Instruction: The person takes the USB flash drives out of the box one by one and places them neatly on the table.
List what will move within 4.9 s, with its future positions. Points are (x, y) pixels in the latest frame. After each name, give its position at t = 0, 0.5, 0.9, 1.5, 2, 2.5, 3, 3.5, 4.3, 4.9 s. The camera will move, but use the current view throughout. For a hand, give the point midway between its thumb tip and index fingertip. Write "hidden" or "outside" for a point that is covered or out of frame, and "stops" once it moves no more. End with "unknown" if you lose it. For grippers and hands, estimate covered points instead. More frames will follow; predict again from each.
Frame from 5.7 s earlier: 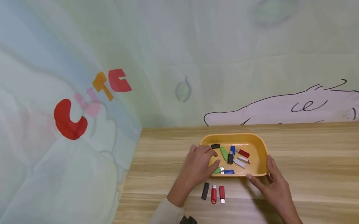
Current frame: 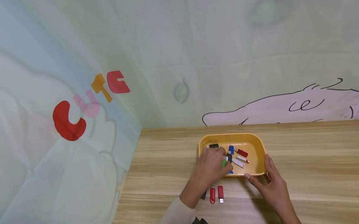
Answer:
green USB drive with silver plug: (224, 162) (224, 165) (223, 168) (222, 172) (224, 178) (225, 183) (227, 187) (228, 189) (231, 192) (234, 190)
left hand: (219, 159) (220, 162) (219, 165) (217, 168) (219, 175) (219, 180) (221, 185) (222, 187) (225, 190) (226, 182)

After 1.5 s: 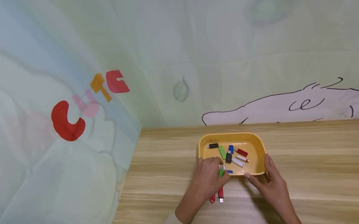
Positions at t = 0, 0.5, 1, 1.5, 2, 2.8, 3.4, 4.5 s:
green USB drive with silver plug: (222, 172) (224, 178) (225, 182) (226, 187) (227, 189) (231, 192) (234, 190) hidden
left hand: (217, 167) (219, 174) (219, 179) (221, 184) (222, 187) (225, 189) (226, 182) (226, 184)

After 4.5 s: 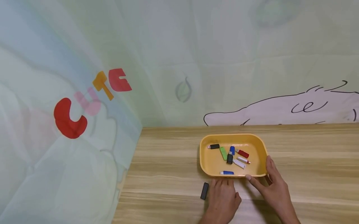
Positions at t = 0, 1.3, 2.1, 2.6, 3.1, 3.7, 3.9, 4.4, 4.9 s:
left hand: (226, 185) (228, 190) (228, 190) (228, 190) (225, 181) (215, 166) (214, 163) (216, 158) (221, 157)

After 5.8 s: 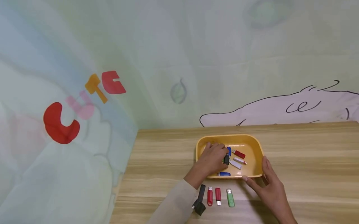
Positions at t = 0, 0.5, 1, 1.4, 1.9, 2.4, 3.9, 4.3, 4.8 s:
black USB drive with silver plug: (227, 159) (227, 159) (227, 158) (227, 158) (227, 157) (228, 159) (228, 163) (229, 166) (228, 168)
left hand: (221, 159) (221, 159) (222, 159) (221, 158) (221, 156) (222, 158) (221, 162) (224, 165) (222, 167)

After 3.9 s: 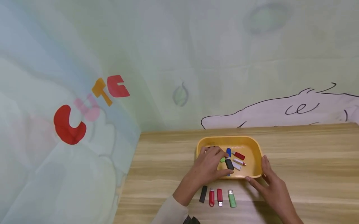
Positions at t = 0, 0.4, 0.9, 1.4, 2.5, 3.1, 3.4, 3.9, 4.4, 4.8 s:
black USB drive with silver plug: (229, 164) (230, 166) (229, 169) (231, 172) (239, 188) (242, 194) (241, 195) (241, 197) stops
left hand: (222, 163) (225, 166) (223, 168) (225, 172) (233, 187) (236, 193) (236, 195) (235, 197) stops

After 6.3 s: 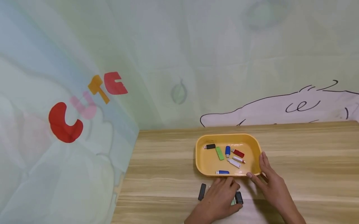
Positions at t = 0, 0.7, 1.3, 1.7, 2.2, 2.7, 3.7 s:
left hand: (233, 196) (234, 196) (232, 196) (230, 192) (227, 185) (222, 173) (216, 169)

